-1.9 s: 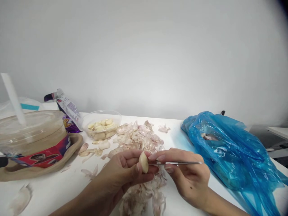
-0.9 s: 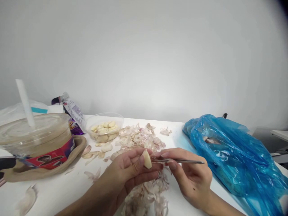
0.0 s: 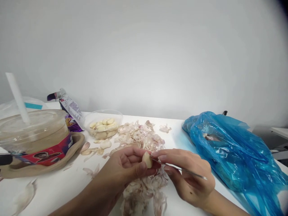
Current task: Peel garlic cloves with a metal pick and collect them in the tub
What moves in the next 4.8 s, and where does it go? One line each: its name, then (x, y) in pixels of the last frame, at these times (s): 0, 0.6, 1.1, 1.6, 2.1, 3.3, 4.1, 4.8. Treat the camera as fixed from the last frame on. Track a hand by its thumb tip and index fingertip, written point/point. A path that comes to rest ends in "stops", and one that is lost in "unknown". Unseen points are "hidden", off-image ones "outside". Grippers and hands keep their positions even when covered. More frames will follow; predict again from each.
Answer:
thin metal pick: (179, 168) (179, 164) (179, 157) (177, 163) (175, 157) (178, 154) stops
left hand: (155, 163)/(152, 159) (156, 166)/(154, 160) (158, 164)/(157, 162) (156, 163)/(154, 159) (157, 163)/(156, 161) (155, 159)/(157, 159) (155, 158)/(159, 158) (156, 160)/(159, 160)
right hand: (168, 166)/(159, 160) (167, 164)/(158, 160) (167, 160)/(161, 157) (166, 165)/(159, 160) (165, 160)/(159, 158) (169, 157)/(163, 151) (171, 160)/(165, 154) (169, 158)/(162, 155)

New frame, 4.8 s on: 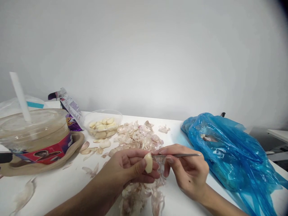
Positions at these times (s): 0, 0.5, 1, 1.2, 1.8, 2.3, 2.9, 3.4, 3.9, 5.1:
pale garlic clove: (148, 163) (149, 163) (153, 171) (152, 170) (153, 171) (154, 180) (154, 179) (154, 179) (154, 179) hidden
thin metal pick: (176, 155) (175, 155) (172, 156) (171, 157) (170, 160) (167, 166) (167, 166) (169, 166) (168, 166) (167, 168)
left hand: (155, 159)/(158, 159) (156, 159)/(158, 159) (161, 171)/(163, 172) (160, 167)/(163, 169) (159, 170)/(163, 170) (163, 180)/(165, 177) (162, 180)/(164, 177) (163, 181)/(165, 176) (162, 180)/(163, 177) (163, 178)/(163, 177)
right hand: (167, 157)/(160, 154) (166, 158)/(159, 155) (163, 159)/(155, 156) (163, 158)/(156, 156) (162, 164)/(154, 161) (159, 170)/(150, 168) (159, 170)/(151, 168) (160, 169)/(151, 168) (159, 169)/(151, 168) (157, 173)/(150, 171)

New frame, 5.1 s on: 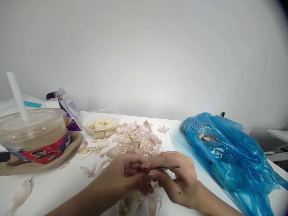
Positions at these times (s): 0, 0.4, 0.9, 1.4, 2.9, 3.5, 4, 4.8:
left hand: (159, 178)/(159, 176) (159, 172)/(160, 171) (158, 171)/(158, 172) (159, 175)/(158, 176) (161, 182)/(163, 183) (159, 180)/(160, 180) (160, 182)/(159, 182) (159, 182)/(157, 181)
right hand: (153, 172)/(146, 171) (154, 171)/(147, 170) (155, 170)/(148, 168) (154, 171)/(147, 170) (152, 175)/(145, 173) (153, 175)/(146, 173) (152, 178)/(145, 175) (152, 178)/(145, 174)

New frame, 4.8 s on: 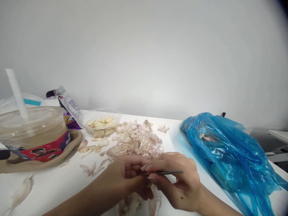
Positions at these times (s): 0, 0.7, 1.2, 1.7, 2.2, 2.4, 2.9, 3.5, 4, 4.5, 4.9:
pale garlic clove: hidden hidden hidden (150, 177) (150, 176) (149, 175) (150, 177) (150, 184) (149, 180) (150, 178) (149, 178)
thin metal pick: (164, 173) (160, 176) (164, 174) (169, 169) (171, 167) (171, 167) (172, 168) (167, 174) (168, 172) stops
left hand: (159, 182)/(158, 180) (161, 186)/(158, 183) (160, 184)/(157, 182) (160, 174)/(160, 177) (159, 174)/(160, 175) (158, 173)/(158, 175) (159, 174)/(160, 176) (162, 182)/(162, 184) (161, 177)/(160, 181) (159, 175)/(159, 178) (159, 175)/(158, 178)
right hand: (152, 178)/(145, 174) (147, 184)/(141, 179) (152, 179)/(144, 176) (159, 172)/(151, 168) (160, 169)/(153, 165) (161, 169)/(153, 165) (161, 170)/(152, 167) (156, 178)/(147, 175) (158, 174)/(149, 172) stops

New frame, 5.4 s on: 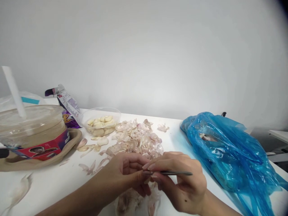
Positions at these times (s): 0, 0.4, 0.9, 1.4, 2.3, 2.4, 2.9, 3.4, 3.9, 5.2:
pale garlic clove: (147, 178) (148, 177) (147, 177) (145, 173) stops
thin metal pick: (168, 173) (167, 171) (166, 171) (162, 177) (164, 175) (164, 175) (165, 173) (166, 173) (166, 173) (169, 172)
left hand: (158, 174)/(156, 177) (158, 174)/(157, 174) (158, 173)/(157, 175) (156, 171)/(157, 170) (155, 170)/(156, 171) (155, 170)/(155, 171) (155, 168)/(156, 171) (155, 168)/(156, 170) (156, 171)/(156, 173) (156, 168)/(158, 174)
right hand: (155, 175)/(147, 174) (155, 174)/(146, 173) (155, 175)/(146, 171) (149, 185)/(141, 180) (152, 178)/(142, 175) (152, 178)/(143, 175) (152, 177)/(144, 174) (154, 177)/(144, 175) (154, 177)/(144, 175) (157, 174)/(148, 172)

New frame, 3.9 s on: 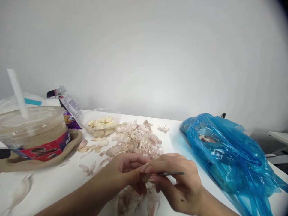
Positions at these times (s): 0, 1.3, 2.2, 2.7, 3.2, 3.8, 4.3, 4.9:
pale garlic clove: (146, 175) (146, 174) (147, 172) (145, 163) (143, 160) (144, 163) (144, 164) (145, 165)
thin metal pick: (165, 173) (168, 173) (172, 170) (175, 169) (178, 167) (177, 167) (176, 170) (177, 173)
left hand: (156, 171)/(156, 174) (156, 169)/(157, 175) (156, 164)/(159, 171) (152, 160)/(156, 160) (147, 156)/(152, 158) (151, 160)/(152, 167) (151, 161)/(155, 162) (151, 163)/(156, 161)
right hand: (154, 178)/(144, 176) (157, 174)/(148, 172) (161, 170)/(153, 167) (163, 170)/(154, 166) (165, 169)/(158, 162) (166, 170)/(158, 161) (168, 167)/(156, 163) (170, 169)/(158, 165)

